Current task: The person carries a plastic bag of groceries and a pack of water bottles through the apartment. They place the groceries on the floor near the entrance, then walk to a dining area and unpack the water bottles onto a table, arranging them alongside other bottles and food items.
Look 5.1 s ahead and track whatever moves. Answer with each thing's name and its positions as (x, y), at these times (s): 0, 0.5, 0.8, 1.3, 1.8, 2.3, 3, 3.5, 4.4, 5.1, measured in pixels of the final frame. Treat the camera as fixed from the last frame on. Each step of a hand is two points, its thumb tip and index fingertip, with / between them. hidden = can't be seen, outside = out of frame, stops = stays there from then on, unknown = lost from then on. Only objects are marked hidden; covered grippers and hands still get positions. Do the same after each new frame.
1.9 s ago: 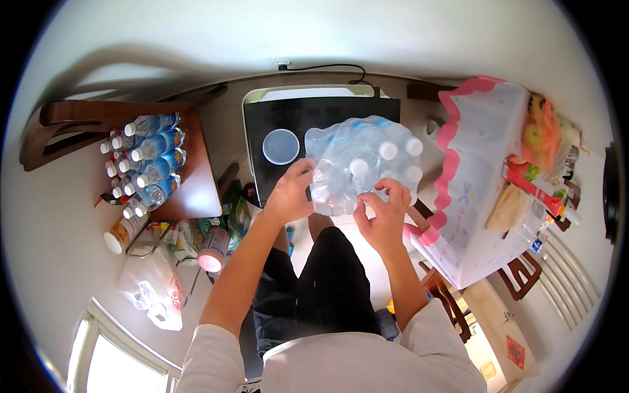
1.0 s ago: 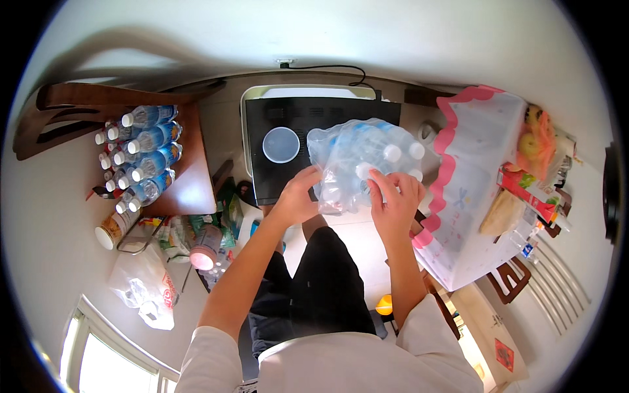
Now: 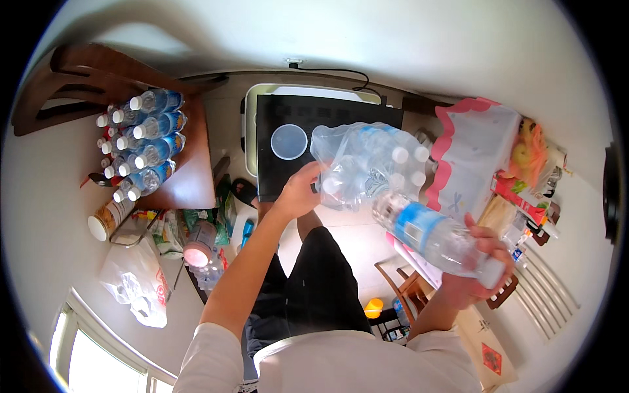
water bottle with blue label: (435, 237) (385, 243) (392, 203) (384, 190) (400, 206) (404, 307) (187, 178) (183, 151) (184, 126) (181, 128)
water bottle with blue label: (335, 179) (335, 179) (348, 182) (363, 183) (376, 192) (447, 298) (175, 125) (177, 104) stops
left hand: (335, 195)/(334, 166) (335, 199)/(336, 170) (351, 192)/(347, 164) (358, 194)/(362, 162) (333, 179)/(333, 164) (351, 282)/(346, 210) (213, 174)/(188, 165) (209, 144)/(184, 143) (204, 116)/(198, 117) (360, 214)/(374, 203)
right hand: (479, 296)/(494, 245) (383, 219)/(392, 200) (390, 204)/(399, 190) (375, 195)/(387, 180) (389, 208)/(401, 192) (437, 352)/(475, 326) (175, 131)/(180, 115) (179, 113)/(184, 90) (196, 124)/(205, 101) (411, 205)/(423, 192)

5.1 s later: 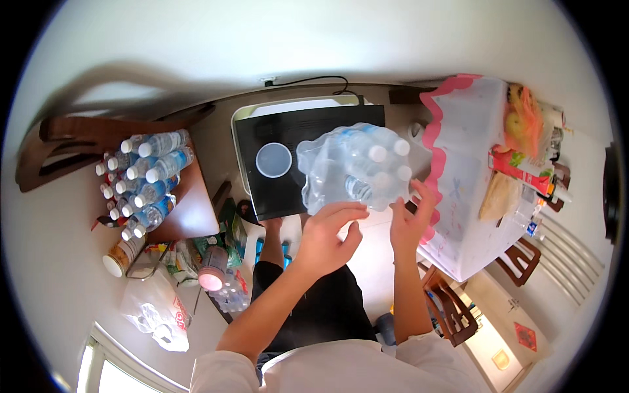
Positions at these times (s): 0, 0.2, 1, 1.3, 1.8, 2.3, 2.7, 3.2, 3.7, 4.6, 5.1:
clear plastic bottle-pack wrap: (354, 168) (354, 168) (351, 164) (347, 165) (346, 166) (346, 170) (341, 171) (343, 172) (348, 170) stops
water bottle with blue label: (358, 187) (358, 187) (357, 182) (346, 186) (359, 198) (212, 262) (172, 209) (177, 185) stops
water bottle with blue label: hidden hidden hidden hidden hidden hidden hidden hidden (360, 188) (352, 186) (241, 250)
left hand: (345, 220)/(357, 207) (352, 197)/(361, 177) (362, 192)/(364, 172) (347, 200)/(346, 183) (360, 226)/(361, 205) (211, 314)/(179, 297) (170, 222)/(160, 219) (172, 193)/(161, 190) (279, 217)/(283, 207) (354, 206)/(353, 179) (231, 298)/(202, 270)
right hand: (402, 201)/(411, 185) (392, 188)/(406, 168) (386, 181)/(399, 165) (387, 181)/(400, 166) (389, 179)/(401, 165) (392, 182)/(405, 165) (371, 187)/(383, 163) (371, 189)/(394, 160) (375, 190)/(393, 161) (368, 181)/(380, 163) (374, 177)/(386, 160)

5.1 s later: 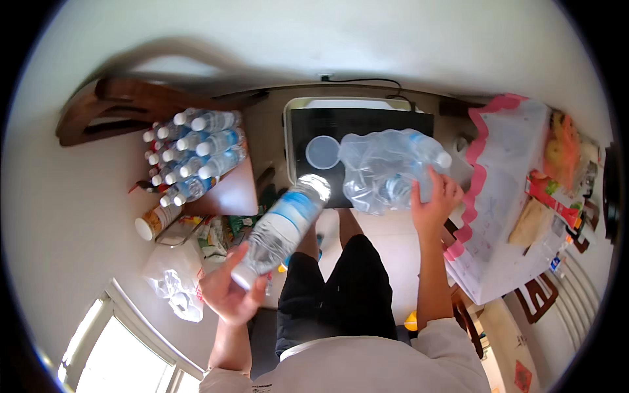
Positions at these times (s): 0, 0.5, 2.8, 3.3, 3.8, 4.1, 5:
water bottle with blue label: (283, 229) (224, 190) (211, 183) stops
water bottle with blue label: hidden hidden (397, 202) (387, 186) (304, 242) (235, 202) (228, 183)
left hand: (264, 273)/(240, 243) (221, 201)/(213, 195) (399, 215)/(408, 196) (387, 222)/(395, 196) (290, 292)/(270, 266) (236, 223)/(221, 212) (227, 194)/(215, 187)
right hand: (417, 183)/(430, 168) (422, 181)/(434, 166) (418, 207)/(442, 182) (422, 208)/(443, 182) (432, 205)/(451, 180) (438, 202)/(456, 180) (440, 203)/(458, 184)

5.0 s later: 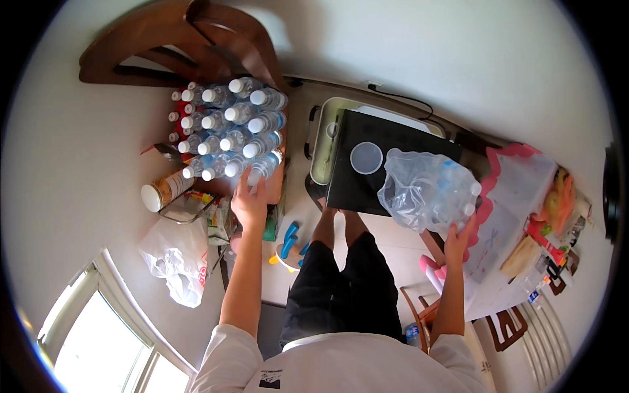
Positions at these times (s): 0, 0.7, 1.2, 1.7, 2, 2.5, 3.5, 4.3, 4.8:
clear plastic bottle-pack wrap: (428, 191) (419, 187) (434, 187) (436, 186) (435, 186) (425, 194) (396, 201) (386, 200) (370, 199)
water bottle with blue label: hidden (445, 199) (434, 201) (432, 195) (429, 196) (416, 204) (406, 223) (246, 237) (219, 197)
left hand: (262, 178)/(249, 168) (410, 233)/(422, 223) (435, 215)/(446, 195) (450, 218)/(455, 198) (446, 216)/(449, 199) (430, 221)/(434, 207) (409, 244)/(414, 229) (240, 263)/(221, 254) (217, 207)/(206, 204)
right hand: (454, 224)/(471, 211) (443, 223)/(463, 205) (458, 210)/(458, 202) (462, 203)/(459, 204) (460, 206)/(460, 206) (461, 205)/(460, 205) (430, 204)/(442, 188) (430, 204)/(441, 189) (409, 210)/(421, 193)

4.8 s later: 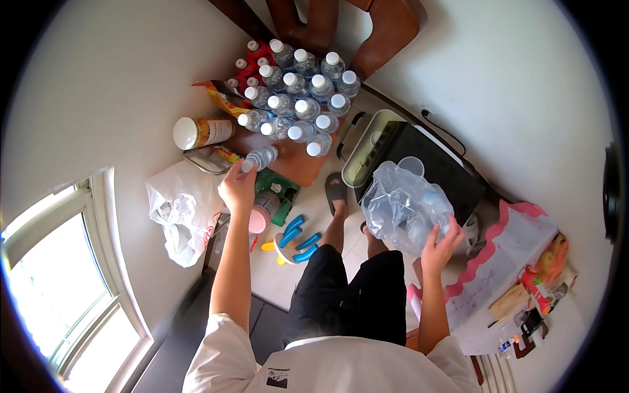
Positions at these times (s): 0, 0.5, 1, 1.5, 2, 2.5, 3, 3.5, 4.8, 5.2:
clear plastic bottle-pack wrap: (406, 207) (409, 207) (407, 207) (412, 210) (415, 207) (421, 209) (417, 207) stops
water bottle with blue label: (258, 159) (253, 143) stops
water bottle with blue label: hidden hidden hidden (430, 212) (418, 211) (424, 215) (423, 214) (416, 241) (292, 156) (288, 154)
left hand: (255, 167)/(243, 161) (246, 149)/(235, 143) (241, 150)/(226, 139) (405, 240)/(418, 239) (418, 232)/(420, 202) (433, 231)/(434, 207) (419, 229)/(424, 215) (391, 277)/(394, 253) (292, 163)/(284, 152) (286, 161)/(278, 149)
right hand: (437, 227)/(451, 215) (443, 229)/(458, 216) (441, 227)/(457, 214) (443, 230)/(461, 222) (439, 223)/(438, 223) (442, 225)/(444, 222) (454, 220)/(453, 220) (456, 222)/(454, 221) (461, 229)/(459, 228) (460, 230)/(458, 228)

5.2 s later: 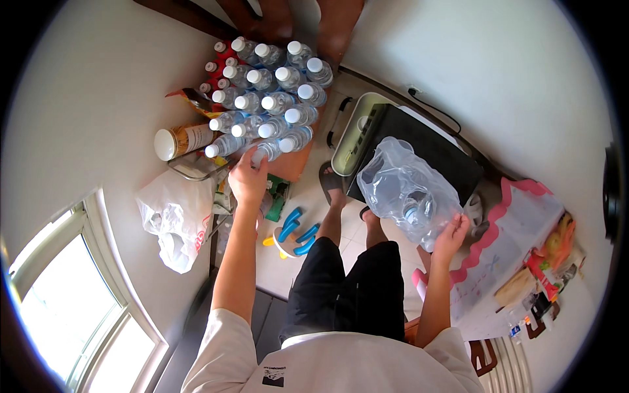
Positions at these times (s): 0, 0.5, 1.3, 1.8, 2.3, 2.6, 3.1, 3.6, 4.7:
clear plastic bottle-pack wrap: (409, 192) (407, 193) (401, 191) (405, 195) (357, 185) (380, 183) (441, 173) (446, 188) (413, 207)
water bottle with blue label: (419, 222) (416, 215) (431, 226) (429, 217) (413, 241) (386, 262) (286, 198) (287, 165) (293, 161)
left hand: (265, 159)/(256, 148) (264, 161)/(255, 149) (410, 232)/(425, 206) (416, 228)/(420, 213) (388, 276)/(393, 258) (354, 298)/(352, 280) (280, 218)/(273, 204) (284, 173)/(278, 167) (365, 243)/(369, 196)
right hand: (458, 216)/(456, 213) (456, 218)/(457, 212) (414, 241)/(420, 230) (427, 229)/(425, 227) (402, 215)/(406, 212) (427, 209)/(430, 207) (459, 224)/(458, 219) (467, 236)/(463, 223) (450, 239)/(445, 232)

